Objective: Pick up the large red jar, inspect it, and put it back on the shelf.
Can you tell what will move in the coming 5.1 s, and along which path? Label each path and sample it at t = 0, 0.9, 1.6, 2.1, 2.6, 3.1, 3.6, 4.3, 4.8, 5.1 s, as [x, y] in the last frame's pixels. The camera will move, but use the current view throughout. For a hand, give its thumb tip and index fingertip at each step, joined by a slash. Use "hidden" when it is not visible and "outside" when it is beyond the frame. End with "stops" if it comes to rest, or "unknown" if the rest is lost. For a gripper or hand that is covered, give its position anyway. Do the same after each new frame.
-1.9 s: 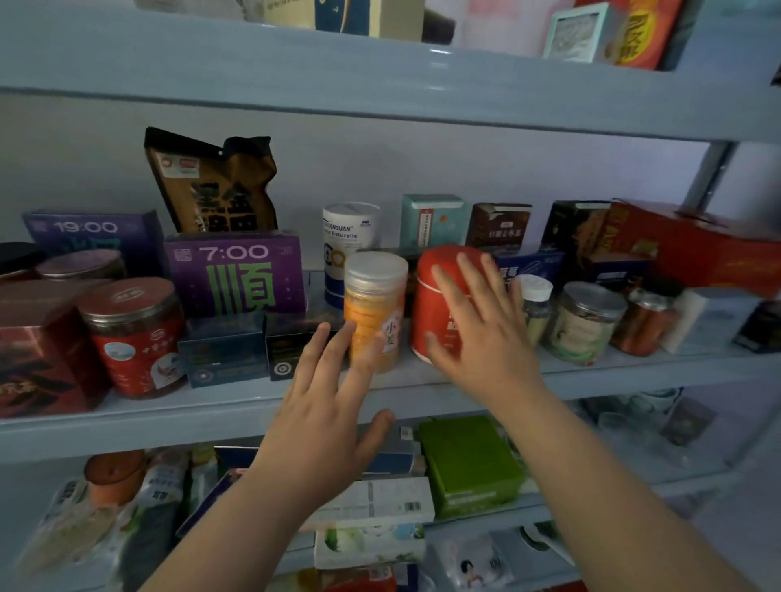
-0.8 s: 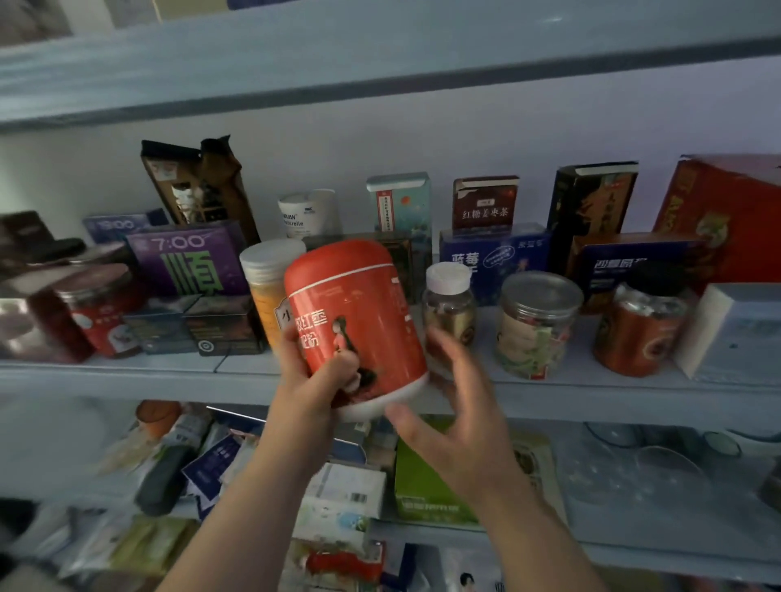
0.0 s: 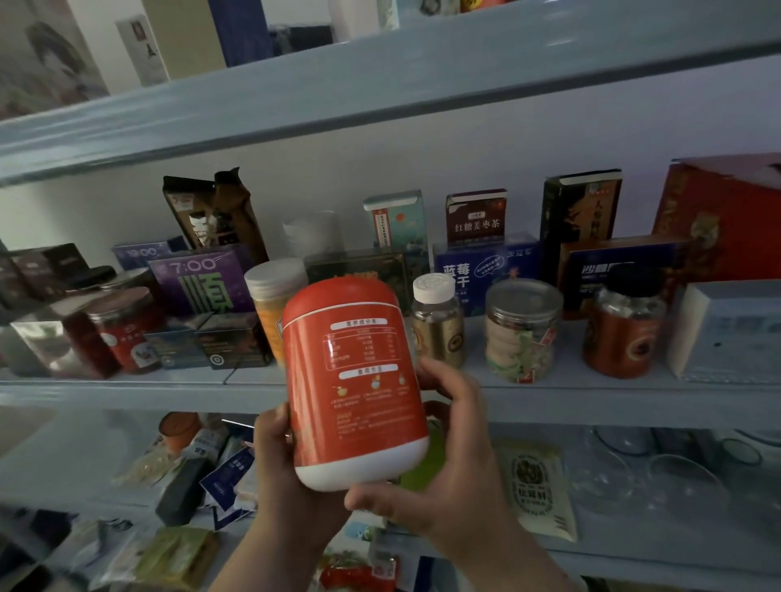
large red jar: [356, 393] [432, 400] [444, 389] [399, 410] [373, 427] [335, 429] [330, 438] [329, 452] [339, 435] [337, 426]
red jar lid: [340, 298] [445, 307] [471, 317] [479, 392] [459, 420] [419, 419] [421, 423] [451, 402] [472, 403] [456, 405]
left hand: [298, 412]/[357, 373] [383, 416]/[378, 347] [363, 388]/[377, 362] [350, 435]/[361, 365] [364, 474]/[330, 365] [295, 451]/[309, 375] [301, 458]/[296, 374] [283, 432]/[364, 434] [255, 425]/[298, 410] [272, 426]/[294, 374]
right hand: [341, 503]/[410, 355] [447, 390]/[444, 334] [508, 375]/[445, 351] [466, 401]/[471, 347] [439, 403]/[433, 347] [404, 473]/[410, 348] [404, 426]/[403, 357] [466, 406]/[429, 338] [504, 415]/[451, 352] [416, 454]/[449, 333]

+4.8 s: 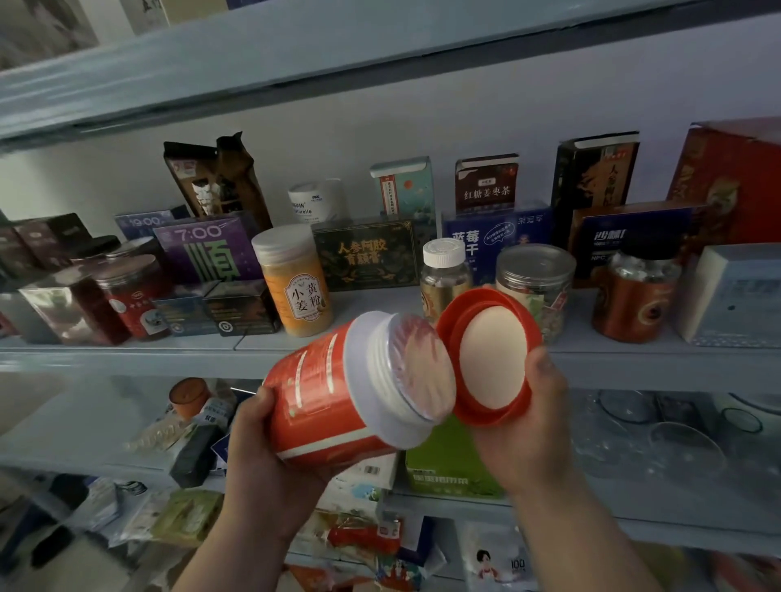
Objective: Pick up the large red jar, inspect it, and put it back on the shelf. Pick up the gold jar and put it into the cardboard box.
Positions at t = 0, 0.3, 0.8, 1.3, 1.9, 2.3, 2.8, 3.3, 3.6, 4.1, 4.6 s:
large red jar: [351, 393] [349, 383] [361, 396] [362, 386] [355, 381] [360, 380] [341, 368] [351, 319] [363, 296] [366, 286] [366, 286]
red jar lid: [488, 356] [472, 358] [456, 388] [450, 366] [442, 375] [441, 358] [390, 298] [342, 270] [350, 248] [360, 236] [360, 236]
small gold jar: [444, 287] [444, 287] [444, 287] [444, 287] [444, 287] [444, 287] [444, 287] [444, 287] [444, 287] [444, 287] [473, 284]
white screw cap: [444, 253] [444, 253] [444, 253] [444, 253] [444, 253] [444, 253] [444, 253] [444, 253] [444, 253] [444, 253] [472, 245]
left hand: [268, 385]/[311, 369] [287, 382]/[306, 335] [311, 378]/[332, 366] [315, 383]/[309, 335] [313, 380]/[306, 328] [359, 417]/[293, 313] [350, 427]/[281, 350] [316, 357]/[294, 302] [338, 347]/[316, 285] [411, 368]/[405, 295] [494, 308]/[462, 280]
right hand: [524, 364]/[464, 312] [432, 405]/[464, 291] [430, 436]/[451, 317] [426, 385]/[433, 310] [434, 367]/[430, 305] [419, 338]/[397, 326] [355, 321]/[367, 261] [314, 310]/[305, 225] [325, 276]/[325, 211] [472, 275]/[484, 241] [558, 302]/[568, 256]

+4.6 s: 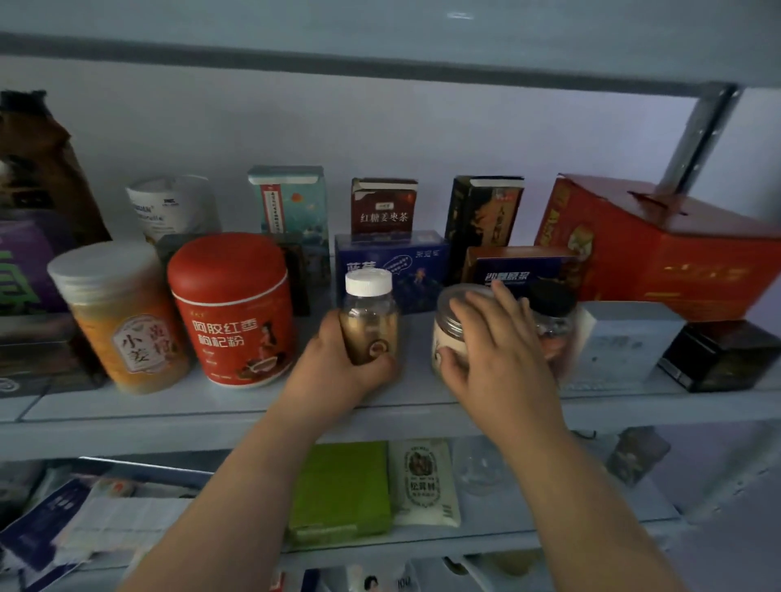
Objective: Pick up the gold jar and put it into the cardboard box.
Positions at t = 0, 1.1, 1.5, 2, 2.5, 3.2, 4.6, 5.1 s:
small gold jar: [369, 330] [353, 325] [356, 340] [366, 328] [376, 335] [356, 334] [175, 483] [150, 486]
white screw cap: [369, 282] [348, 270] [362, 277] [385, 274] [378, 288] [389, 293] [246, 462] [225, 472]
left hand: [391, 356]/[356, 319] [353, 332]/[362, 315] [345, 344]/[366, 312] [363, 371]/[354, 296] [348, 354]/[356, 303] [317, 325]/[333, 317] [134, 434]/[157, 426] [112, 444]/[119, 431]
right hand: [454, 349]/[465, 302] [377, 319]/[367, 296] [364, 322]/[356, 316] [387, 312]/[368, 310] [402, 300]/[382, 311] [386, 346]/[392, 303] [234, 448]/[239, 439] [183, 493]/[219, 428]

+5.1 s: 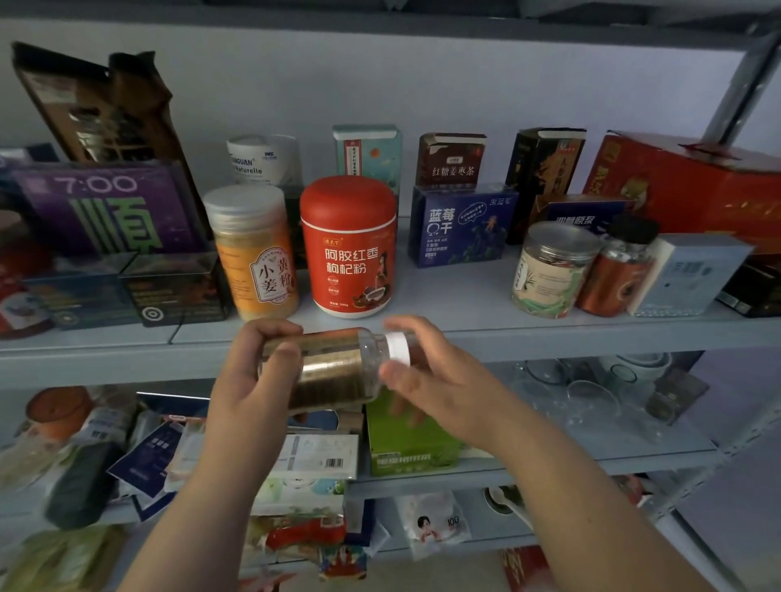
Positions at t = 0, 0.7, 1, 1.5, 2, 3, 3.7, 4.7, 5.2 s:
small gold jar: [330, 370] [331, 374] [329, 374] [336, 382] [339, 400] [498, 431] [705, 498] hidden hidden
white screw cap: [398, 354] [421, 351] [419, 358] [409, 377] [410, 399] [564, 405] [751, 456] hidden hidden
left hand: [287, 342]/[298, 328] [304, 361]/[340, 351] [294, 357]/[326, 346] [274, 355]/[305, 345] [283, 369]/[306, 357] [463, 400]/[466, 395] [686, 488]/[671, 471] unknown
right hand: [374, 365]/[371, 330] [414, 392]/[409, 331] [408, 400]/[404, 333] [402, 411]/[389, 346] [403, 451]/[394, 363] [576, 404]/[559, 418] [724, 490]/[749, 463] unknown

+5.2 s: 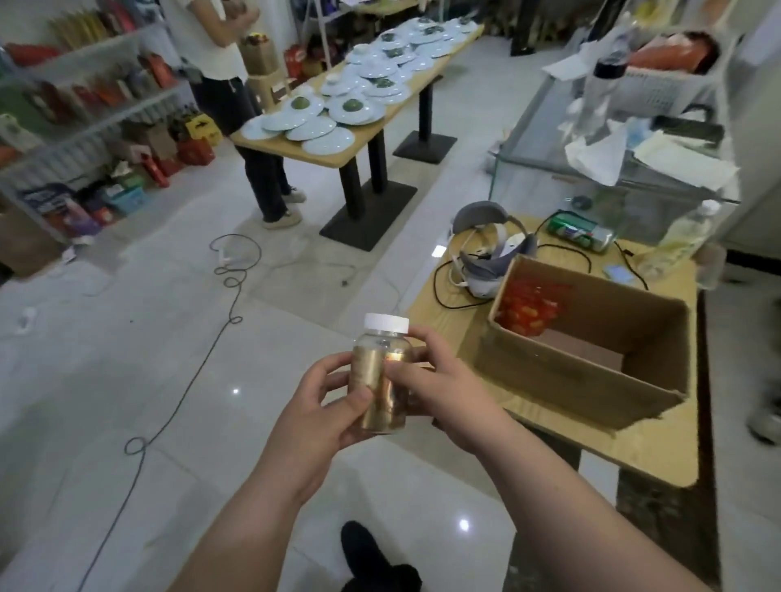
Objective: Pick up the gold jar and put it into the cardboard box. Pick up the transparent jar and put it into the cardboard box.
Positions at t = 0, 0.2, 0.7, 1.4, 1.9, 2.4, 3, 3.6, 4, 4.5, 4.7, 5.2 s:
small gold jar: [381, 381] [414, 324] [530, 271] [579, 309] [587, 284] [555, 296] hidden hidden hidden hidden hidden hidden
white screw cap: [386, 323] [429, 278] [571, 263] [588, 297] [599, 272] [556, 289] hidden hidden hidden hidden hidden hidden
left hand: [364, 387]/[360, 358] [399, 339]/[400, 309] [469, 306]/[475, 283] [502, 315]/[512, 284] [499, 306]/[488, 281] [326, 335]/[289, 301] outside unknown
right hand: [383, 365]/[392, 330] [414, 317]/[433, 294] [530, 298]/[577, 274] [583, 316]/[588, 315] [576, 288]/[577, 277] [338, 326]/[316, 282] outside unknown

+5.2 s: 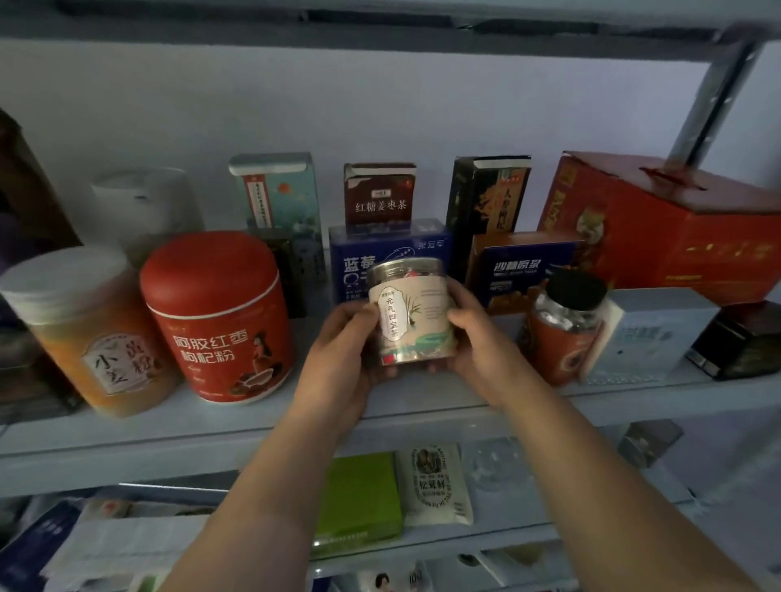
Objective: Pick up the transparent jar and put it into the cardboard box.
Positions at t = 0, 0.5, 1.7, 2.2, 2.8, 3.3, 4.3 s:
transparent jar with pale label: [412, 315] [416, 324] [417, 326] [407, 335] [394, 341] [397, 344] [387, 330]
clear plastic lid: [406, 270] [403, 282] [460, 314] [450, 332] [438, 344] [441, 344] [458, 329]
left hand: [374, 309]/[382, 311] [390, 313]/[402, 305] [404, 337]/[387, 286] [398, 317]/[386, 286] [363, 303]/[371, 289] [360, 297]/[372, 285] [331, 292]/[365, 290]
right hand: [440, 311]/[424, 277] [446, 304]/[438, 261] [462, 295]/[439, 292] [448, 300]/[423, 294] [425, 320]/[411, 288] [430, 351]/[426, 294] [459, 317]/[448, 280]

